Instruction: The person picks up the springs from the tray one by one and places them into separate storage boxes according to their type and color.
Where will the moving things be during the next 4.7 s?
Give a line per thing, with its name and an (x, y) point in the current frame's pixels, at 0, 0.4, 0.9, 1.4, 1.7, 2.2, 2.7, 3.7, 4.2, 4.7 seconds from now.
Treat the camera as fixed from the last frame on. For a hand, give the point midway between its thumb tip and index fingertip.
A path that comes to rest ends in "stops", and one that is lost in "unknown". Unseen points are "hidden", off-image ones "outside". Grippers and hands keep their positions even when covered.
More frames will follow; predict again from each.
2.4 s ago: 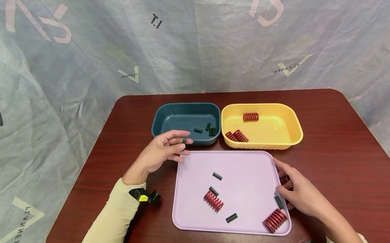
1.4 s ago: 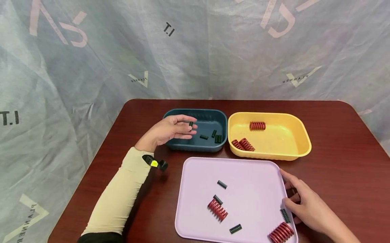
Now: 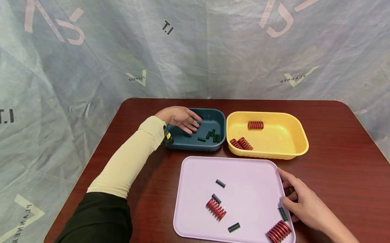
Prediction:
small dark green spring: (221, 183) (221, 183) (221, 183) (221, 183) (221, 183) (222, 182) (216, 180) (211, 150) (203, 131) (202, 121)
left hand: (200, 123) (205, 120) (217, 138) (223, 166) (224, 172) (225, 174) (224, 176) (216, 152) (207, 132) (205, 122)

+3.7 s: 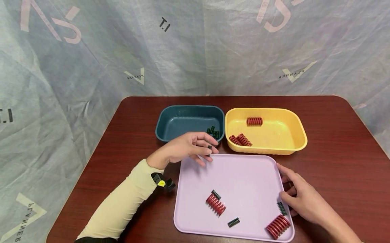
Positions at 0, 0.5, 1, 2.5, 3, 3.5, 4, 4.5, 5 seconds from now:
small dark green spring: (210, 147) (202, 128) (200, 117) (203, 124) stops
small dark green spring: (216, 195) (216, 195) (216, 195) (216, 195) (216, 195) (216, 195) (216, 195) (219, 192) (217, 180)
left hand: (214, 149) (205, 129) (204, 119) (205, 119) (211, 128) (219, 170) (222, 186) (224, 184) (221, 181)

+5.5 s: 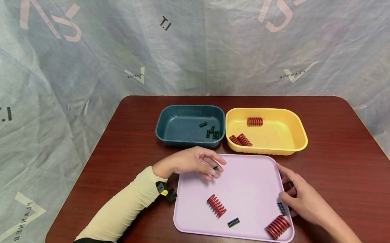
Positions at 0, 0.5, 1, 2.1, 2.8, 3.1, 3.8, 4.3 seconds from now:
small dark green spring: (216, 168) (207, 142) (199, 121) hidden hidden (206, 133) stops
left hand: (220, 169) (211, 142) (203, 122) (203, 119) (202, 120) (201, 119) (208, 127) (195, 153)

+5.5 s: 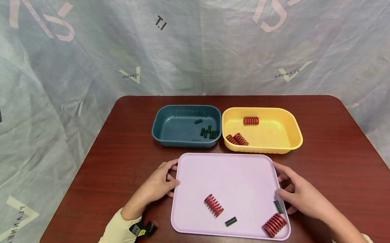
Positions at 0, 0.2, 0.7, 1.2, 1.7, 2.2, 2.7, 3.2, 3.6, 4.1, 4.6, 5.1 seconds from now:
large red spring: (214, 205) (214, 205) (214, 205) (214, 205) (214, 205) (214, 205) (212, 207) (211, 204) (214, 188) (226, 172) (245, 151) (250, 131)
large red spring: (275, 225) (275, 225) (275, 225) (275, 225) (275, 225) (270, 220) (259, 213) (255, 209) (251, 205) (253, 200) stops
right hand: (274, 177) (274, 176) (274, 175) (259, 169) (231, 174) (216, 196) (212, 209) (211, 207) (215, 190) (229, 171) (246, 148) (249, 128)

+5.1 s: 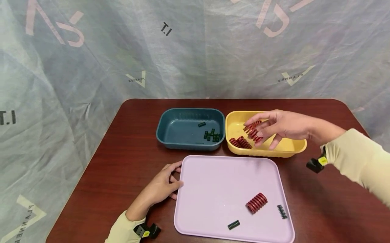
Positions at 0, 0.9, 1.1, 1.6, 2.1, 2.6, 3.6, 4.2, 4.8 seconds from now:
large red spring: (254, 134) (252, 132) (253, 133) (246, 135) stops
large red spring: (257, 203) (257, 203) (257, 203) (257, 203) (257, 203) (257, 203) (255, 203) (257, 186) (265, 148)
right hand: (253, 131) (252, 130) (252, 130) (257, 127) (259, 139) (261, 171) (255, 203) (258, 182) (265, 144)

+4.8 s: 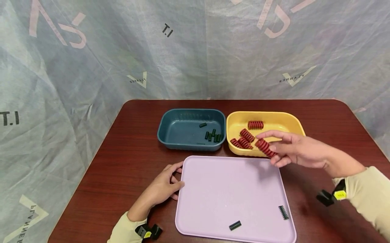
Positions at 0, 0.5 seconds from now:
large red spring: (266, 148) (268, 121)
right hand: (267, 144) (269, 118)

